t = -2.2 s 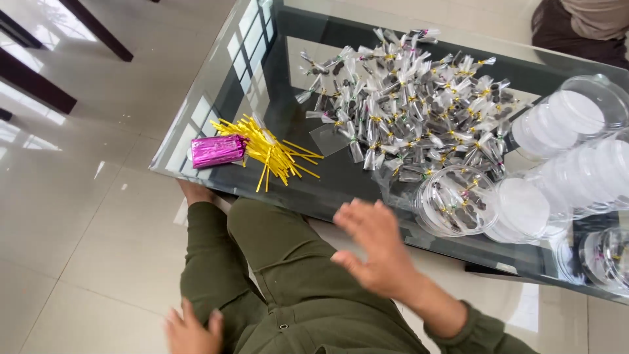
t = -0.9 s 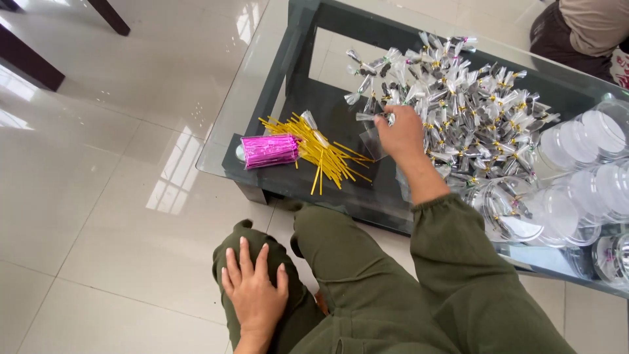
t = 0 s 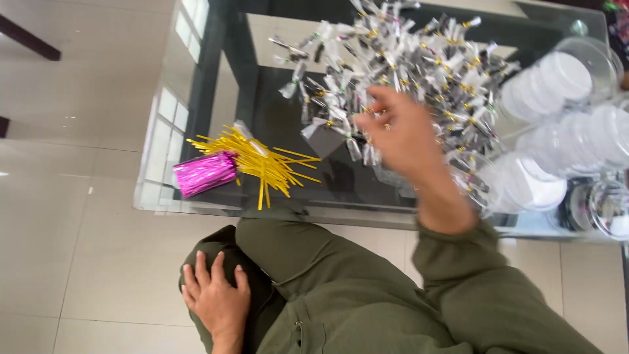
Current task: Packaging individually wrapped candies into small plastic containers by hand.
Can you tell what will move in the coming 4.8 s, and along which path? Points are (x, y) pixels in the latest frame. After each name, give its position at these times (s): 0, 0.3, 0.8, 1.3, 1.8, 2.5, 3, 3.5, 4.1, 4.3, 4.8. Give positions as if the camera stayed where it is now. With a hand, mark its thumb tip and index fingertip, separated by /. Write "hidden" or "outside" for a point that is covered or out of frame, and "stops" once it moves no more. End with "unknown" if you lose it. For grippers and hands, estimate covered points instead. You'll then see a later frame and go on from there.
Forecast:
wrapped dark candy in clear cellophane: (288, 47) (288, 47) (288, 47) (288, 47) (285, 60) (304, 83) stops
left hand: (238, 270)/(219, 256) (239, 270)/(221, 255) (226, 280)/(209, 266) (229, 274)/(215, 260) (232, 266)/(219, 253) (229, 271)/(213, 258) (224, 280)/(207, 266) stops

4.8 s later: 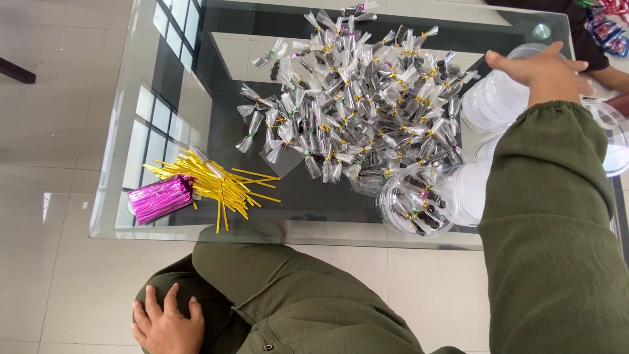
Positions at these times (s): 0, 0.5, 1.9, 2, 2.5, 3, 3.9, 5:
clear round container with white liner: (519, 75) (517, 75) (306, 184) (271, 243) (233, 304) (227, 288) (224, 304) (230, 288)
clear round plastic lid: (532, 61) (531, 63) (298, 187) (262, 249) (207, 329) (213, 178) (191, 94) (191, 94)
wrapped candy with green tie: (269, 53) (269, 53) (269, 53) (269, 53) (269, 53) (269, 53) (269, 53) (262, 66)
left hand: (190, 300)/(173, 287) (192, 300)/(175, 287) (235, 268)/(247, 241) (219, 265)/(257, 237) (186, 299)/(222, 271) (165, 297)/(199, 266) (170, 313)/(199, 277) (183, 301)/(201, 271)
right hand: (486, 57)/(566, 43) (487, 77)/(560, 52) (299, 238)/(293, 149) (276, 294)/(247, 217) outside/(198, 292) (240, 167)/(234, 164) (267, 93)/(268, 98) (271, 69)/(261, 68)

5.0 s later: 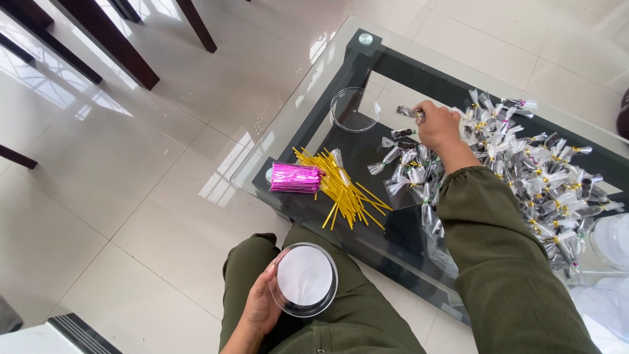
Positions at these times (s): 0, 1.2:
clear round container with white liner: (304, 279) (327, 274)
wrapped candy with green tie: (415, 113) (308, 294)
left hand: (275, 268)/(290, 251) (305, 291)/(298, 254)
right hand: (422, 118)/(412, 114) (310, 282)/(310, 271)

